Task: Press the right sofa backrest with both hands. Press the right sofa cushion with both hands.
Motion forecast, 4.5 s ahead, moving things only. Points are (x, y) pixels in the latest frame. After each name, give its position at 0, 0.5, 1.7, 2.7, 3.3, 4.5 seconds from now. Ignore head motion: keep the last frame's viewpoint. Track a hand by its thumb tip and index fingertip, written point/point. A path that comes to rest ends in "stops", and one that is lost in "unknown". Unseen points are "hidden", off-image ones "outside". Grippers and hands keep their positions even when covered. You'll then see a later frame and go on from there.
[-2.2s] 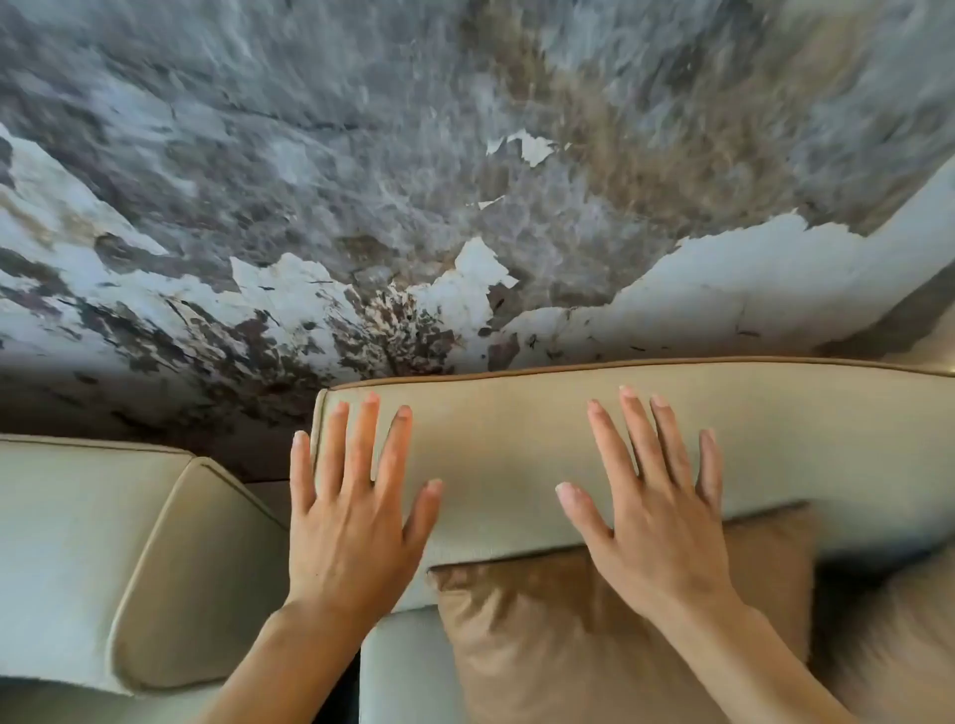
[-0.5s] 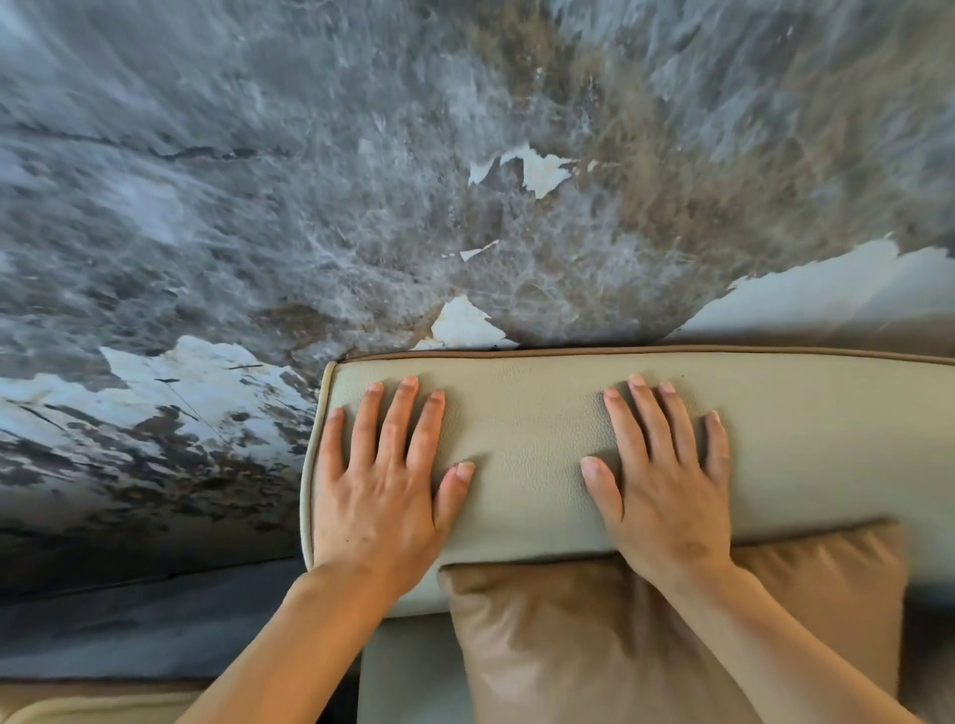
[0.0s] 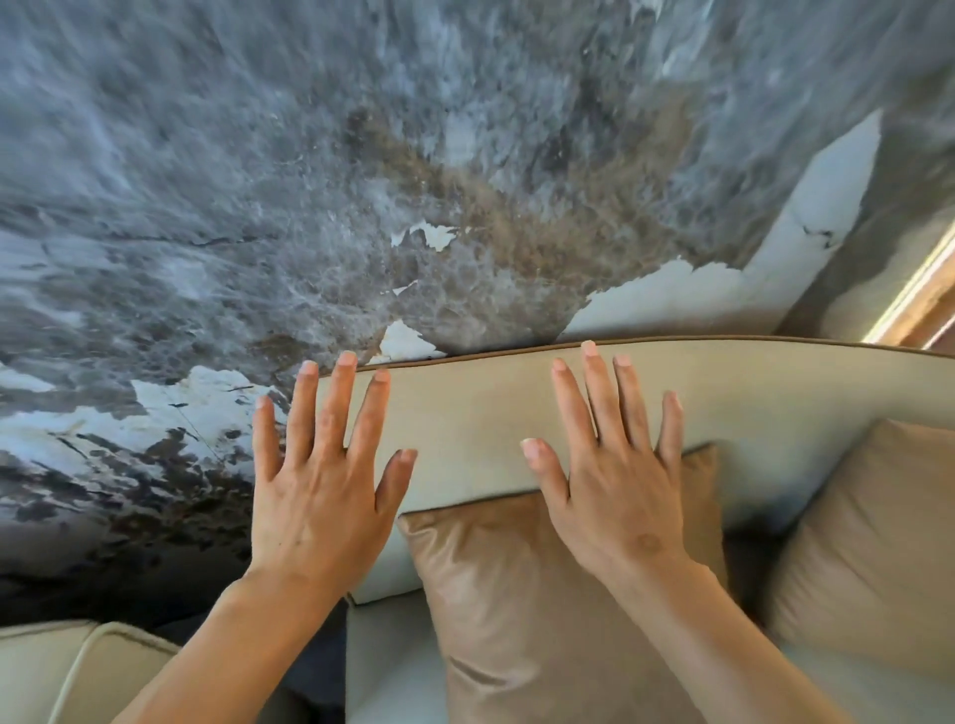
cream leather chaise sofa section with rounded end: (746, 478) (746, 478) (746, 478) (746, 478) (746, 478) (644, 517)

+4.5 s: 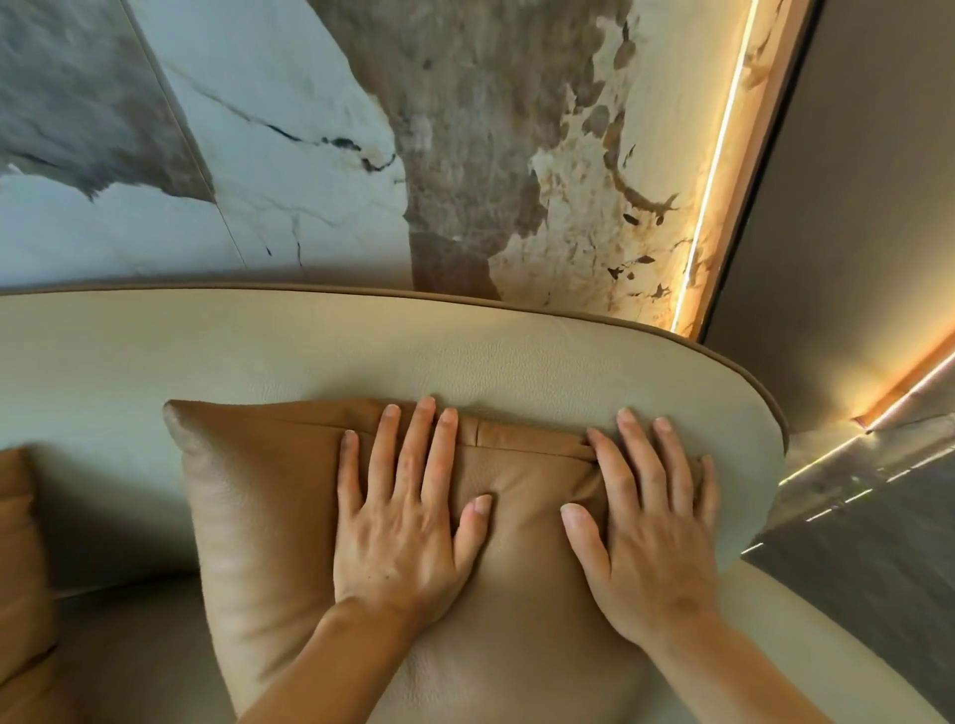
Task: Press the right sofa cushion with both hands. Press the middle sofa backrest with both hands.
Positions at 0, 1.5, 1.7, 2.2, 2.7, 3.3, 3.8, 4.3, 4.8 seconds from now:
cream leather chaise sofa section with rounded end: (142, 567) (333, 677) stops
left hand: (474, 484)/(436, 409) (397, 577)/(366, 458) outside/(57, 543) unknown
right hand: (572, 493)/(596, 434) (562, 559)/(612, 428) outside/(605, 528) unknown

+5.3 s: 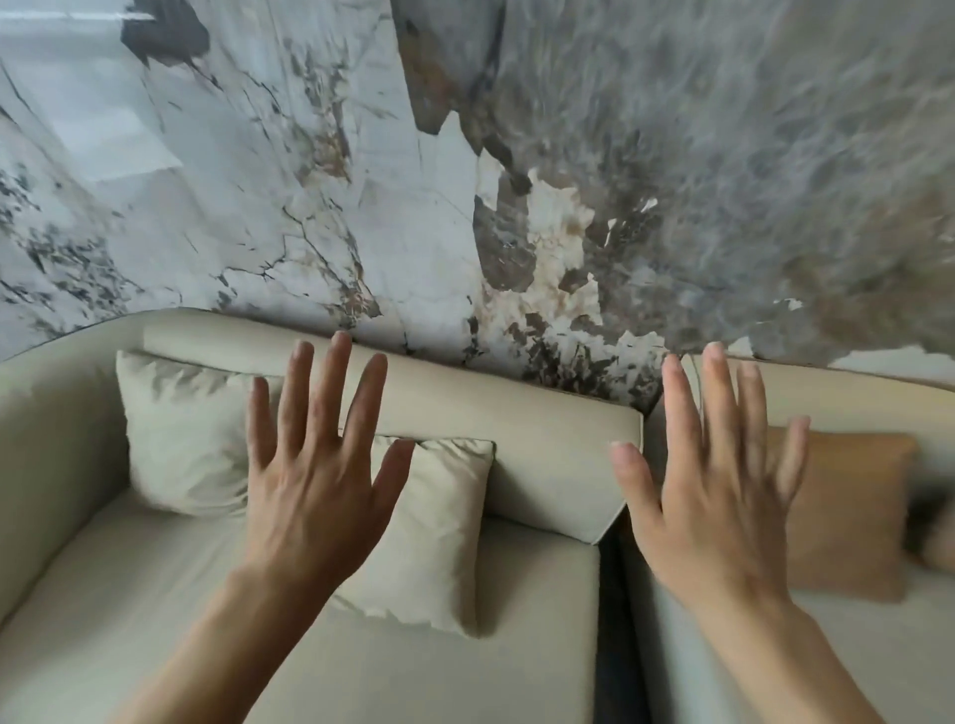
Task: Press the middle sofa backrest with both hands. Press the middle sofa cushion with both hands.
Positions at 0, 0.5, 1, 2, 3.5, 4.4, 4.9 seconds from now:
cream leather sofa section with curved armrest: (336, 620) (336, 620) (336, 620) (520, 404) (522, 392) (351, 539) (351, 539)
left hand: (400, 434)/(363, 358) (458, 437)/(447, 392) (496, 440)/(492, 409) (506, 402)/(501, 374) (513, 373)/(502, 353) (509, 356)/(498, 285) (406, 556)/(349, 376)
right hand: (626, 437)/(680, 361) (573, 438)/(610, 398) (550, 446)/(572, 422) (556, 403)/(572, 382) (555, 375)/(568, 357) (616, 347)/(659, 299) outside

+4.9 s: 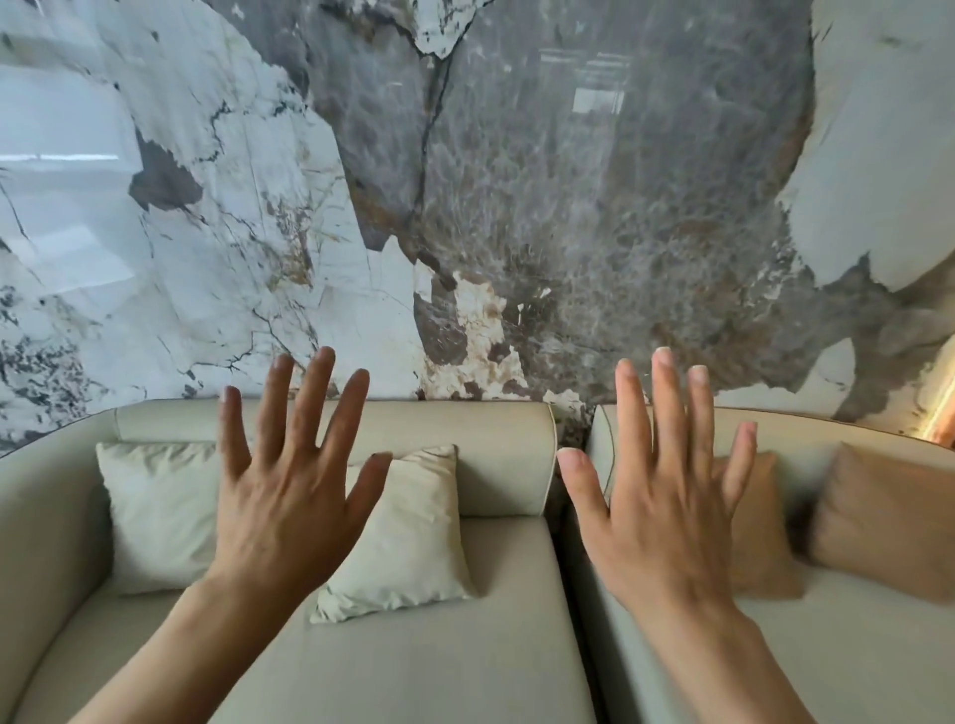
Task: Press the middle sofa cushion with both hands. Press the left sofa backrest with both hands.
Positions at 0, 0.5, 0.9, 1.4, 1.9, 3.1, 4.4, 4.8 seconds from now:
cream leather sofa section with curved armrest: (313, 642) (313, 642) (313, 642) (313, 642) (313, 642) (225, 461) (227, 578) (227, 578)
left hand: (378, 453)/(349, 376) (208, 512)/(168, 416) outside outside outside (117, 450)/(114, 430) (5, 375)/(15, 350) outside
right hand: (574, 443)/(635, 363) (427, 471)/(493, 369) outside/(19, 378) outside outside/(22, 297) (174, 446)/(198, 423) (61, 377)/(96, 355) outside

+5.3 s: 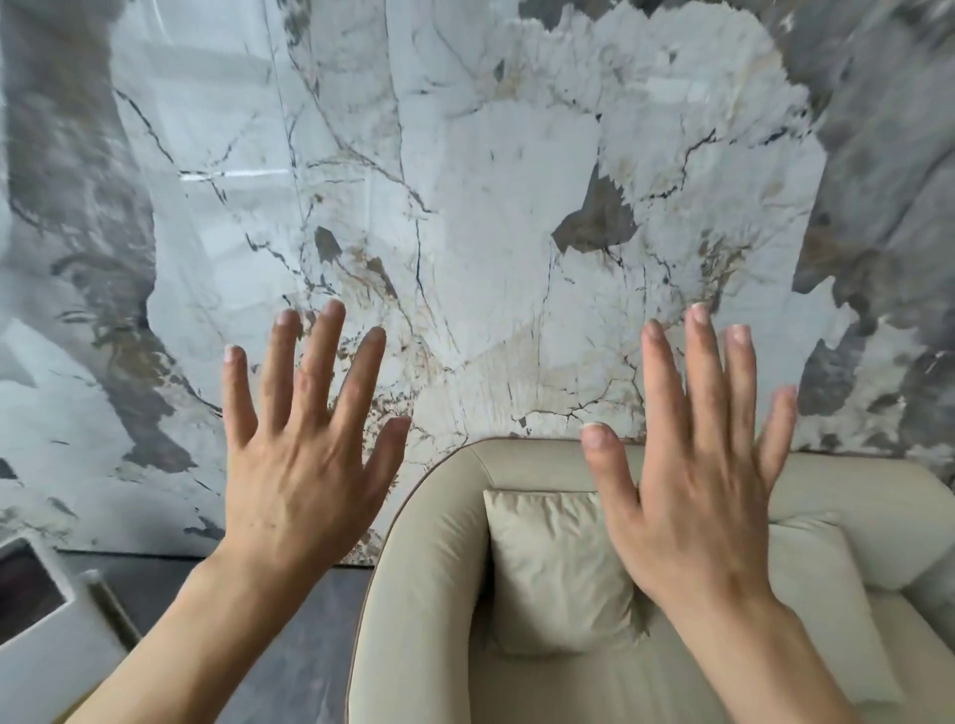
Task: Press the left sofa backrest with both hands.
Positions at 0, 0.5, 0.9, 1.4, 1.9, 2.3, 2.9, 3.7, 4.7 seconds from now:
cream leather sofa section with curved armrest: (649, 664) (649, 664) (649, 664) (649, 664) (649, 664) (649, 664) (649, 664) (551, 699) (648, 697)
left hand: (393, 413)/(363, 328) (415, 354)/(406, 292) (454, 355)/(462, 305) (468, 358)/(483, 320) (405, 329)/(432, 296) (379, 395)/(414, 369) (397, 539)/(428, 530) (420, 538)/(444, 543) (476, 556)/(502, 545)
right hand: (598, 412)/(658, 324) (545, 383)/(615, 319) (522, 391)/(595, 355) (515, 406)/(582, 383) (384, 356)/(426, 346) (351, 433)/(390, 441) (374, 577)/(404, 603) (398, 590)/(427, 609) (465, 598)/(495, 615)

